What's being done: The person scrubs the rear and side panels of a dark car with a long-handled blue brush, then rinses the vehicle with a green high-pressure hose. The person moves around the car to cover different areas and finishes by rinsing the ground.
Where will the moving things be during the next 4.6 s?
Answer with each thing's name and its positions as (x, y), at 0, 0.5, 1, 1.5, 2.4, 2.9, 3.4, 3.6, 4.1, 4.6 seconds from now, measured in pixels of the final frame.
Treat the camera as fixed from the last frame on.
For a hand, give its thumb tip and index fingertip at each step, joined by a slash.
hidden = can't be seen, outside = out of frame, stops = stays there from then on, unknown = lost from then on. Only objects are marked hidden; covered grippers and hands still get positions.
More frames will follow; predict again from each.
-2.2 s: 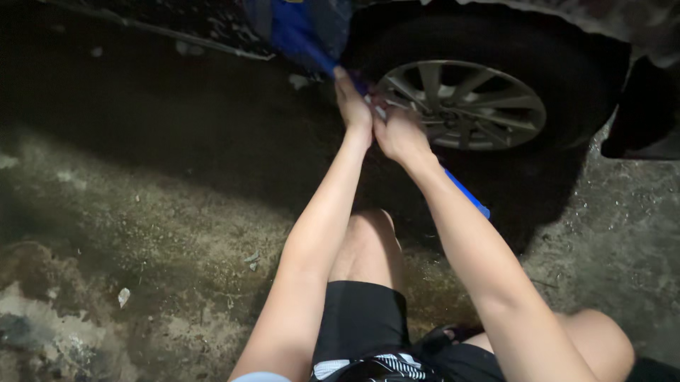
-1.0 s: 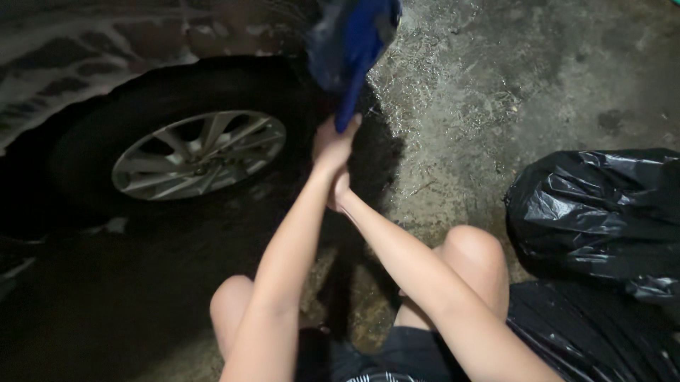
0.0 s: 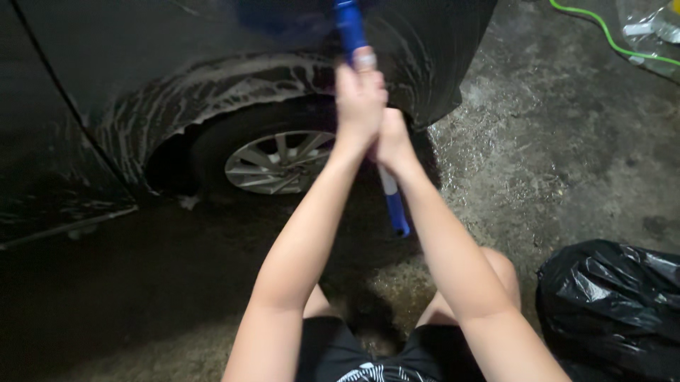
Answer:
long-handled blue wash brush: (361, 58) outside outside hidden outside outside outside outside outside outside
left hand: (367, 56)/(370, 65) outside outside unknown
right hand: (364, 114)/(357, 125) outside outside/(402, 38) outside outside outside outside outside outside outside

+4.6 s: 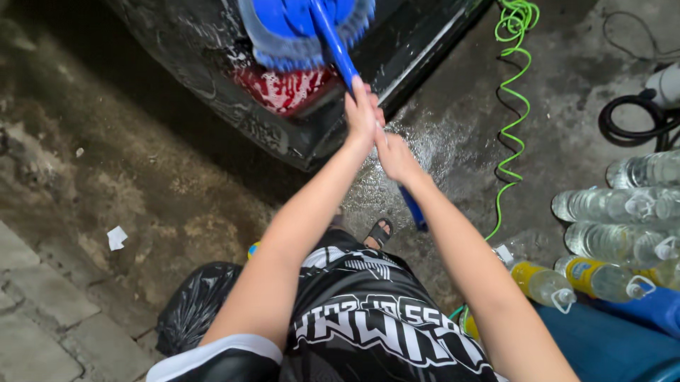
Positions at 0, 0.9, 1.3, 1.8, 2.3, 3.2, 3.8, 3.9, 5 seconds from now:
long-handled blue wash brush: (352, 83) (395, 53) (459, 4) (394, 53) (408, 31) (418, 50) (367, 111) (357, 125) (361, 143)
left hand: (355, 79)/(368, 91) (405, 54)/(407, 60) outside/(457, 14) (385, 33)/(381, 41) (416, 31)/(399, 33) unknown
right hand: (376, 129)/(377, 146) (434, 98)/(441, 108) (484, 45)/(478, 67) (421, 73)/(427, 98) (414, 87)/(410, 100) (405, 82)/(403, 79) (378, 136)/(379, 144) (373, 143)/(373, 149) (380, 161)/(375, 155)

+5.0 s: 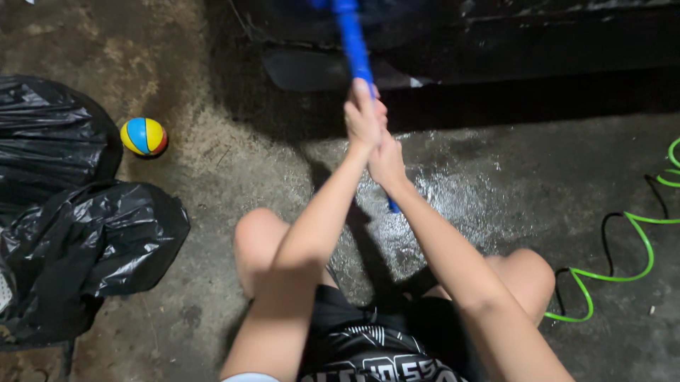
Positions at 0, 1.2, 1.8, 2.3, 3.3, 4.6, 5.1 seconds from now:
long-handled blue wash brush: (361, 74) (525, 40) (581, 30) (641, 57) outside outside outside
left hand: (360, 80)/(377, 94) (547, 38)/(538, 37) (611, 28)/(585, 35) (652, 66)/(635, 88) outside outside outside
right hand: (367, 136)/(370, 126) (477, 103)/(460, 113) (527, 88)/(499, 103) (570, 129)/(538, 149) (590, 82)/(573, 85) outside outside

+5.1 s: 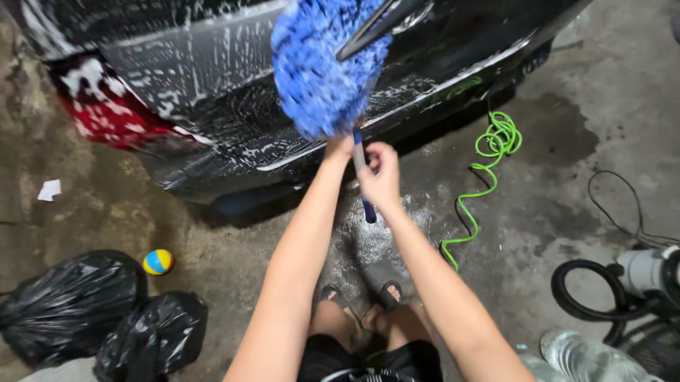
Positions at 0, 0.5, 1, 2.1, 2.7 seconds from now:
long-handled blue wash brush: (342, 106) (367, 88) (381, 15) (385, 15) (344, 62)
black rear wiper arm: (374, 28) (379, 38) (393, 66) (373, 60) (374, 79)
left hand: (352, 103)/(355, 101) (361, 33)/(377, 35) (373, 7)/(389, 2) outside (336, 45)/(349, 49)
right hand: (363, 163)/(367, 147) (379, 7)/outside (408, 1)/outside (401, 1)/outside (403, 8)/outside

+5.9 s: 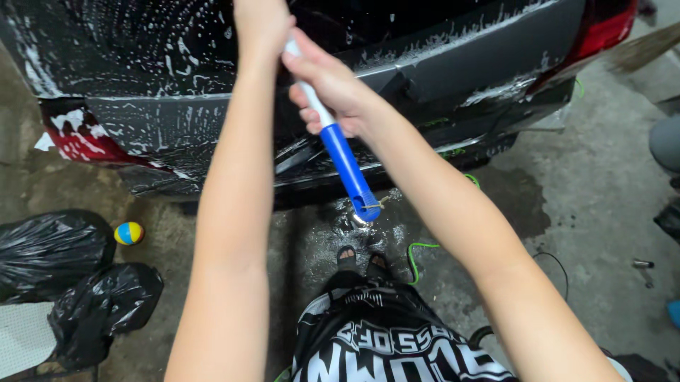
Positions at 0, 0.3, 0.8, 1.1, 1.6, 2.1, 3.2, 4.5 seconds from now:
long-handled blue wash brush: (289, 45) (261, 27) (394, 34) (465, 10) (384, 47) (470, 28) (478, 21) (361, 32)
right hand: (290, 56)/(287, 27) (289, 55)/(268, 61) (413, 54)/(396, 58) (483, 53)/(466, 59) (436, 84)/(420, 94) (484, 97)/(462, 91) (508, 15)/(487, 23) (427, 63)/(411, 74)

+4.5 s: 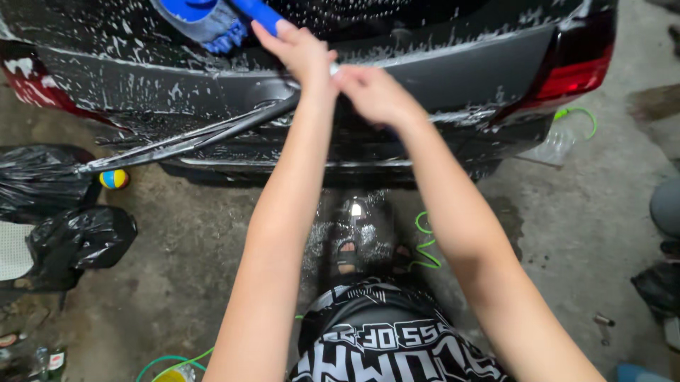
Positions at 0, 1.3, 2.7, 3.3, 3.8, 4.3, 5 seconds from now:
long-handled blue wash brush: (282, 32) (492, 82) (454, 36) (279, 17) (381, 21) outside (288, 13)
left hand: (284, 25)/(260, 24) (502, 88)/(483, 59) (464, 31)/outside (292, 5)/outside (397, 19)/outside outside outside
right hand: (340, 78)/(332, 85) (488, 146)/(466, 172) (452, 92)/(431, 129) (310, 58)/(331, 104) (412, 83)/(414, 120) (437, 68)/(414, 103) (277, 7)/(314, 55)

